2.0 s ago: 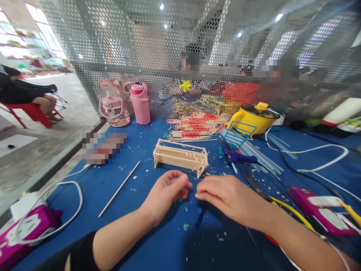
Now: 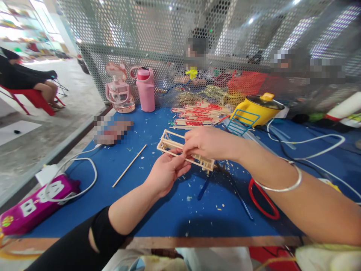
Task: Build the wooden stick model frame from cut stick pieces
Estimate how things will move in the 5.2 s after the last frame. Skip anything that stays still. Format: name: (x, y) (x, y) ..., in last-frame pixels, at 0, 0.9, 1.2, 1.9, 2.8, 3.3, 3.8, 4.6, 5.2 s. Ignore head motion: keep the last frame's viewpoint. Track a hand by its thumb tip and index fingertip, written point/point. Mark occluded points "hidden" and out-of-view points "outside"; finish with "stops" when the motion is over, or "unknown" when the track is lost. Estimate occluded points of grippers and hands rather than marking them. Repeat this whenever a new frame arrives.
left hand: (187, 155)/(186, 151) (186, 153)/(190, 153) (186, 153)/(190, 156) (192, 157)/(187, 163) (191, 154)/(188, 159) stops
right hand: (188, 150)/(186, 157) (193, 151)/(186, 154) (193, 152)/(187, 155) (193, 151)/(188, 153) (205, 145)/(196, 141) (192, 173)/(191, 150) (193, 165)/(188, 155) (193, 164)/(189, 155) (205, 152)/(197, 151)

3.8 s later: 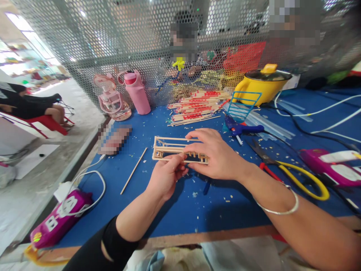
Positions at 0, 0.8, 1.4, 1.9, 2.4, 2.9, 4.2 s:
blue handled cutting pliers: (208, 185) (208, 185) (208, 185) (208, 185) (208, 185) (226, 172) (359, 173)
short cut wooden stick piece: hidden hidden hidden (192, 127) (228, 209) (183, 210) (193, 181)
left hand: (187, 153)/(186, 159) (187, 154)/(187, 157) (189, 153)/(187, 157) (184, 146)/(186, 150) (206, 182)/(203, 192) (182, 218)/(186, 216) (193, 186)/(194, 192)
right hand: (192, 162)/(185, 152) (192, 161)/(185, 152) (199, 147)/(191, 148) (192, 132)/(190, 136) (236, 206)/(226, 206) (241, 186)/(243, 177) (305, 194)/(283, 142)

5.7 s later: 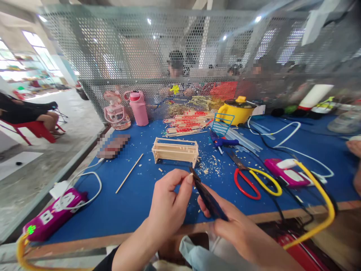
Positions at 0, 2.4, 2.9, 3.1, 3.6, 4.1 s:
red and yellow handled scissors: (246, 172) (262, 179) (246, 193) (236, 201) (212, 221) (263, 196)
blue handled cutting pliers: (206, 196) (212, 168) stops
short cut wooden stick piece: (191, 175) (187, 180) (190, 181) (189, 185) (192, 189) (184, 182)
left hand: (190, 176)/(194, 187) (188, 182)/(192, 187) (188, 182)/(193, 194) (187, 185)/(192, 202) (190, 191)/(193, 206) (184, 181)/(192, 194)
right hand: (212, 222)/(194, 189) (262, 197)/(263, 176) unknown

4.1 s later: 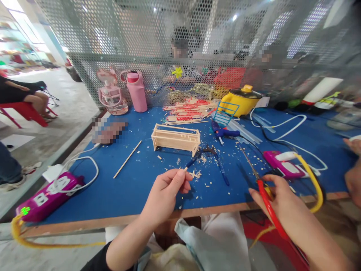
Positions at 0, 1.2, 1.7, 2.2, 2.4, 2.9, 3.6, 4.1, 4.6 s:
wooden stick model frame: (176, 139) (175, 134) (174, 137) (174, 137) (175, 137) (175, 137) (156, 140) (120, 158) (180, 157)
red and yellow handled scissors: (262, 186) (243, 168) stops
left hand: (186, 169)/(193, 181) (175, 132)/(182, 137) (171, 138)/(174, 136) (176, 137)/(176, 137) (176, 138)/(174, 138) (176, 138)/(178, 137) (140, 130)/(151, 130) (107, 147)/(110, 143) (169, 150)/(174, 149)
right hand: (249, 186)/(260, 176) (180, 131)/(181, 135) (177, 135)/(177, 141) (175, 137)/(175, 143) (178, 127)/(174, 131) (178, 134)/(174, 137) (191, 156)/(188, 150) (173, 183)/(162, 166) (182, 154)/(174, 151)

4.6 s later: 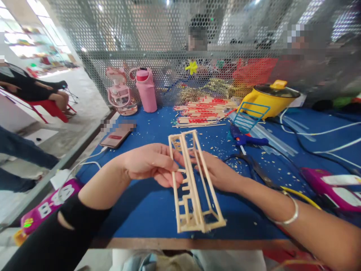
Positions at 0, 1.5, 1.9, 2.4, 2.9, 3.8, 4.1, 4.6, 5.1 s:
wooden stick model frame: (195, 182) (192, 173) (193, 174) (192, 174) (193, 174) (189, 175) stops
left hand: (181, 171)/(187, 168) (186, 160)/(182, 157) (186, 161)/(178, 158) (186, 164)/(179, 158) (183, 158)/(180, 157) (185, 167)/(179, 156) (185, 166)/(182, 154) (182, 162)/(185, 154) (188, 164)/(184, 153)
right hand: (195, 167)/(185, 161) (188, 162)/(187, 167) (188, 159)/(184, 165) (191, 162)/(187, 167) (193, 162)/(189, 168) (187, 164)/(182, 169) (188, 163)/(184, 166) (193, 159)/(183, 157) (209, 152)/(202, 135)

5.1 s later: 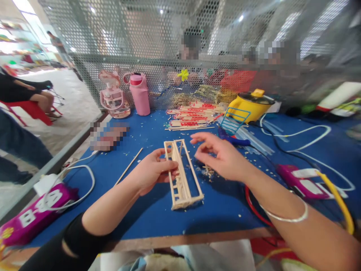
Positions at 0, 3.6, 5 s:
wooden stick model frame: (183, 174) (182, 165) (182, 166)
blue hot glue gun: (232, 140) hidden (223, 191)
left hand: (180, 162)/(176, 152) (174, 170)/(178, 173) (173, 173)/(179, 174)

